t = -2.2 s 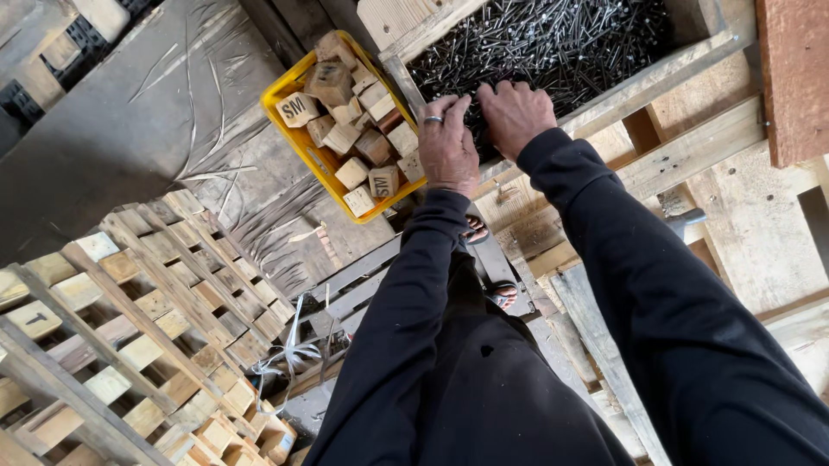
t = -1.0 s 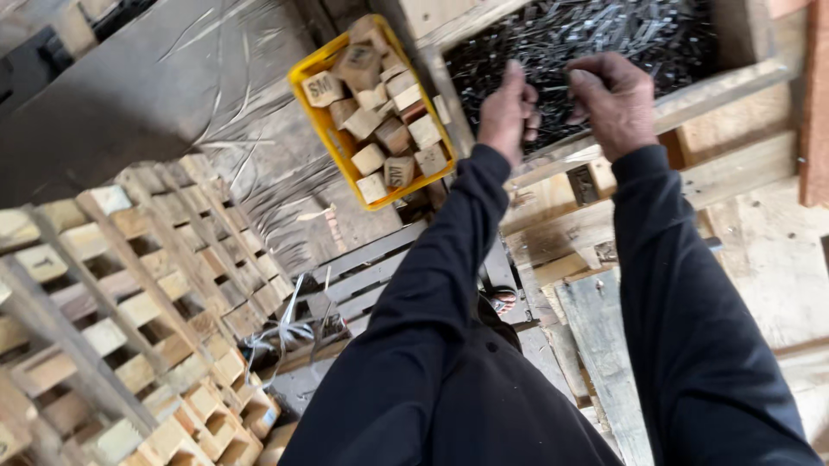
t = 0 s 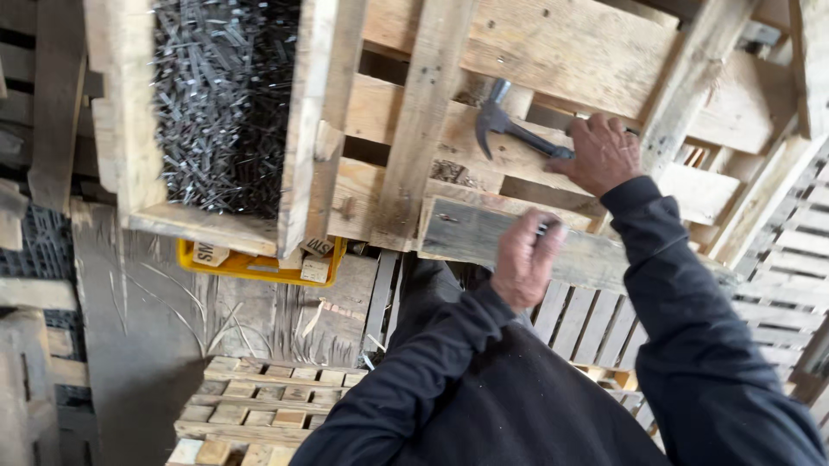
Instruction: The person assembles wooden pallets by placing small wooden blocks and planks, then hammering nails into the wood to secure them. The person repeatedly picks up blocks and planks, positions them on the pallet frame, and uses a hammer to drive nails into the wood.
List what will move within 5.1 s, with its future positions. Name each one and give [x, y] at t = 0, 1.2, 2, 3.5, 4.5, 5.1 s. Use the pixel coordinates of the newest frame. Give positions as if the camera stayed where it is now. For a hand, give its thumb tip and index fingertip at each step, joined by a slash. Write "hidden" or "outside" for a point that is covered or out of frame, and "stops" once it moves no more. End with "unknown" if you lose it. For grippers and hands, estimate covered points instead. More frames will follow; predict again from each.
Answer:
claw hammer with black grip: [544, 146] [567, 326] [582, 321] outside [608, 311] [600, 321]
handful of nails: [543, 228] [654, 265] [668, 264] [675, 228] [679, 242] [657, 241]
left hand: [562, 227]/[562, 228] [663, 273]/[665, 267] [678, 277]/[685, 270] [684, 234]/[681, 229] [697, 229]/[695, 229] [675, 257]/[666, 251]
right hand: [546, 167]/[572, 133] [616, 380]/[612, 381] [636, 370]/[623, 366] outside [631, 362]/[618, 357] [618, 358]/[603, 356]

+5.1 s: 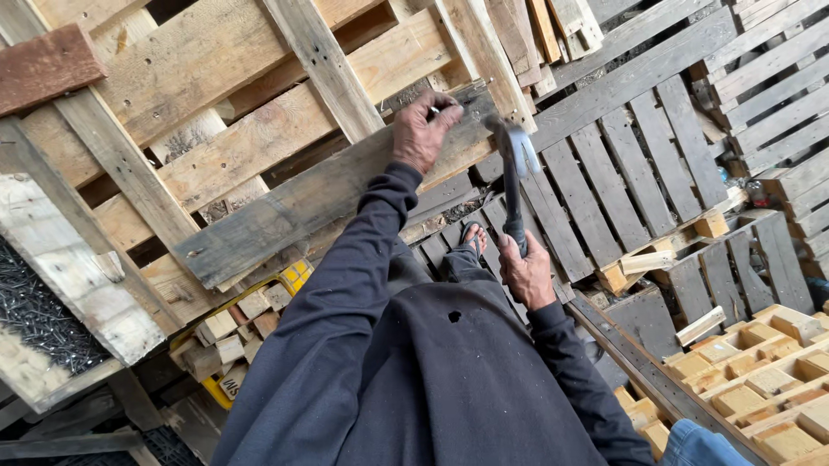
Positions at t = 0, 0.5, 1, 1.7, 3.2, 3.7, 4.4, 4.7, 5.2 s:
claw hammer with black grip: [513, 207] [518, 214] [590, 224] [663, 137] [298, 86] [343, 80] stops
handful of nails: [433, 113] [454, 132] [410, 99] [404, 92] [179, 283] hidden hidden hidden hidden
weathered grey plank: [339, 184] [339, 184] [339, 184] [339, 184] [339, 184] [349, 193] [364, 168] [361, 168] [364, 177]
left hand: [460, 111]/[452, 113] [477, 139]/[474, 129] [419, 93]/[417, 82] [409, 90]/[399, 78] [211, 261]/[180, 252] [204, 278]/[196, 274] [322, 238]/[259, 186] [346, 218]/[302, 155] [365, 228]/[307, 169]
right hand: [500, 234]/[501, 241] [501, 246]/[503, 247] [530, 236]/[533, 239] [618, 235]/[597, 242] [373, 115]/[365, 83] [392, 225]/[344, 160] [397, 225]/[391, 180] [357, 196]/[352, 143] [365, 205]/[349, 149]

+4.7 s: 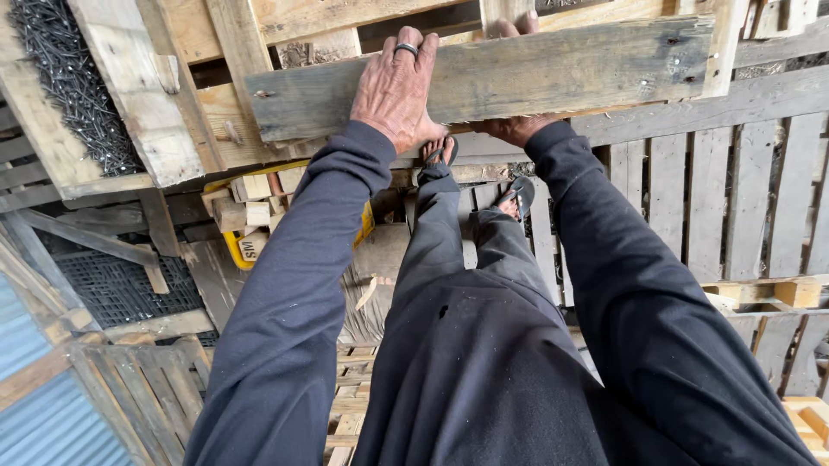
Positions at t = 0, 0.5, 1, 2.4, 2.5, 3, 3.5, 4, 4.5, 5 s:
claw hammer with black grip: outside outside outside outside outside outside outside [549, 183] [537, 196] [514, 197]
handful of nails: hidden hidden hidden [362, 61] [373, 61] [431, 79] [449, 84] [463, 82] [479, 80] [487, 78]
weathered grey plank: [479, 80] [479, 92] [483, 97] [475, 93] [472, 92] [465, 78] stops
left hand: [441, 133]/[426, 35] [458, 154]/[422, 56] [454, 151]/[426, 53] [374, 51]/[368, 45] [379, 51]/[378, 47] [456, 82]/[452, 81] [481, 73]/[474, 65] [495, 81]/[493, 73] [509, 83]/[507, 69] [511, 83]/[510, 73]
right hand: [459, 113]/[482, 45] [465, 128]/[475, 51] [473, 122]/[475, 66] [544, 108]/[534, 122] [556, 102]/[539, 121] [578, 130]/[580, 128] outside [535, 218]/[549, 214] [531, 223]/[543, 228] [526, 223]/[534, 233]

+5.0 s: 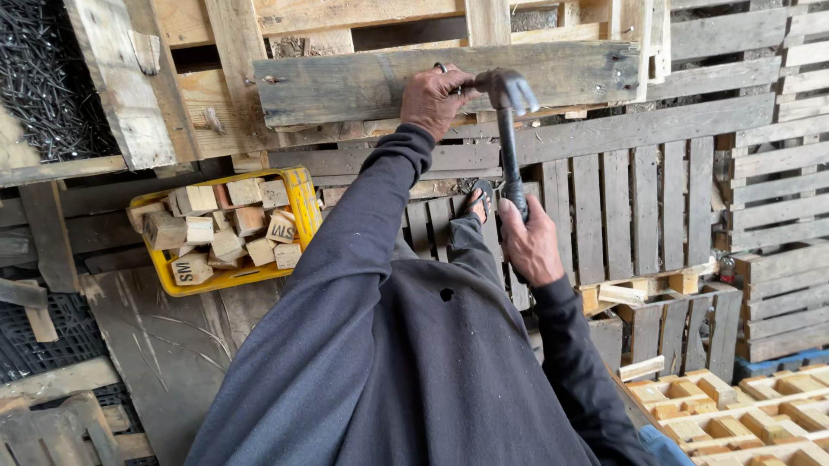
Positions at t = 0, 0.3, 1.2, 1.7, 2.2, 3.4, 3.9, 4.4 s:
claw hammer with black grip: [510, 168] [536, 180] [628, 171] [629, 180] [518, 142] [532, 142] [523, 146] [508, 144]
handful of nails: [459, 88] hidden hidden hidden hidden [398, 85] [402, 77] [430, 76]
left hand: [479, 93]/[477, 85] [446, 39]/[445, 25] [439, 33]/[430, 29] [438, 44]/[431, 12] [437, 30]/[430, 17] [400, 79]/[403, 72] [421, 71]/[417, 78] [447, 72]/[446, 61]
right hand: [504, 206]/[508, 216] [520, 221]/[520, 231] [570, 192]/[559, 186] [569, 190]/[564, 189] [531, 189]/[532, 205] [520, 185]/[519, 199] [520, 191]/[522, 205] [514, 197]/[519, 206]

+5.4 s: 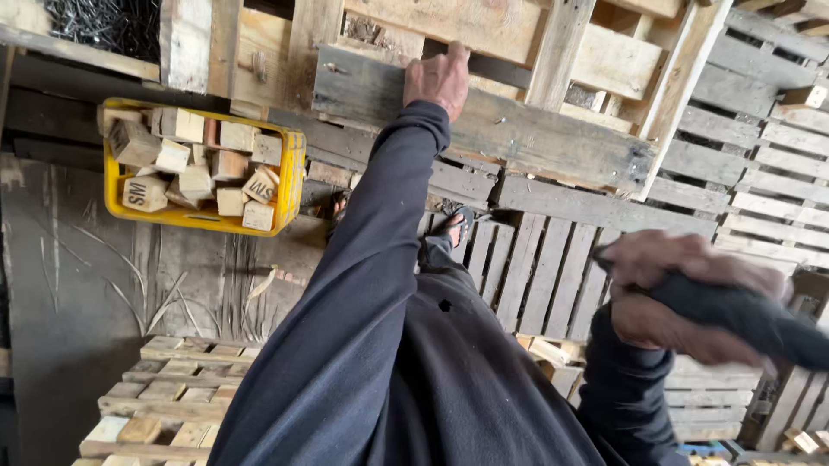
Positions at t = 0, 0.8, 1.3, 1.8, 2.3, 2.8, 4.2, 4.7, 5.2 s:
claw hammer with black grip: [712, 304] [574, 187] [539, 199] [487, 202] [495, 52] [484, 62] stops
handful of nails: hidden hidden hidden [458, 44] hidden hidden [312, 114] [322, 122] [319, 119]
left hand: [461, 60]/[455, 57] [459, 58]/[454, 59] [464, 53]/[455, 59] [458, 31]/[460, 28] outside [479, 300]/[514, 286] [324, 109]/[320, 109] [331, 119]/[325, 119] [328, 117]/[320, 97]
right hand: [666, 322]/[657, 267] [588, 225]/[572, 231] [530, 235]/[522, 244] [487, 230]/[478, 245] [507, 101]/[533, 81] [429, 202]/[422, 187] [380, 151]/[375, 130] [373, 149]/[372, 133] [369, 144]/[365, 128]

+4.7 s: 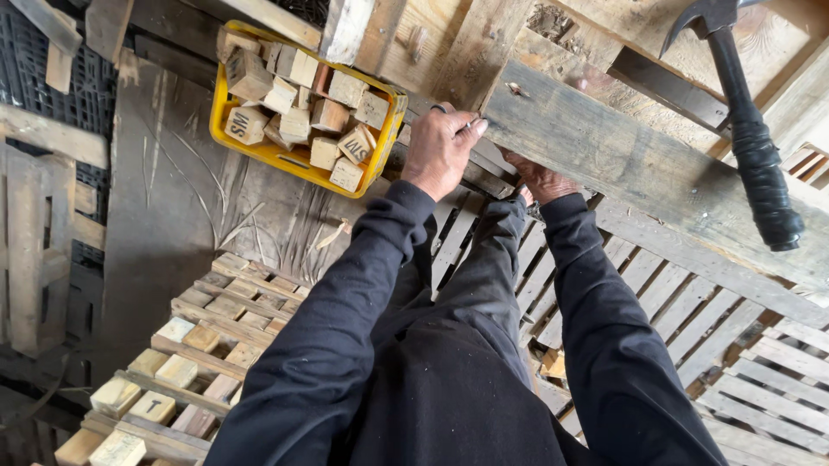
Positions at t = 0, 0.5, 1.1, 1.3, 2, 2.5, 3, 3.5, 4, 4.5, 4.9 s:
claw hammer with black grip: [747, 123] [747, 123] [747, 123] [747, 123] [747, 123] [747, 123] [747, 123] [747, 123] [747, 123] [741, 95] [723, 195]
handful of nails: [471, 124] [469, 120] [466, 107] [464, 103] [460, 88] [480, 108] [485, 99] [499, 80] [477, 85] hidden hidden
weathered grey plank: [661, 181] [666, 182] [674, 186] [673, 187] [668, 171] [662, 179] [663, 187] [668, 195] [714, 229] stops
left hand: [484, 124]/[475, 120] [481, 121]/[477, 93] [478, 146]/[518, 46] [482, 127]/[528, 46] [480, 83]/[479, 87] [499, 113]/[494, 94] [500, 101]/[496, 89] [508, 86]/[502, 80] [494, 85]/[485, 77] [461, 94]/[473, 87] [486, 92]/[502, 97]
right hand: [504, 154]/[508, 135] [508, 153]/[506, 132] [506, 151]/[516, 119] [508, 156]/[510, 139] [514, 147]/[512, 138] [514, 148]/[519, 129] [510, 143]/[513, 117] [518, 128]/[517, 107] [565, 243]/[583, 200] [718, 122]/[760, 132] [676, 227]/[677, 221]

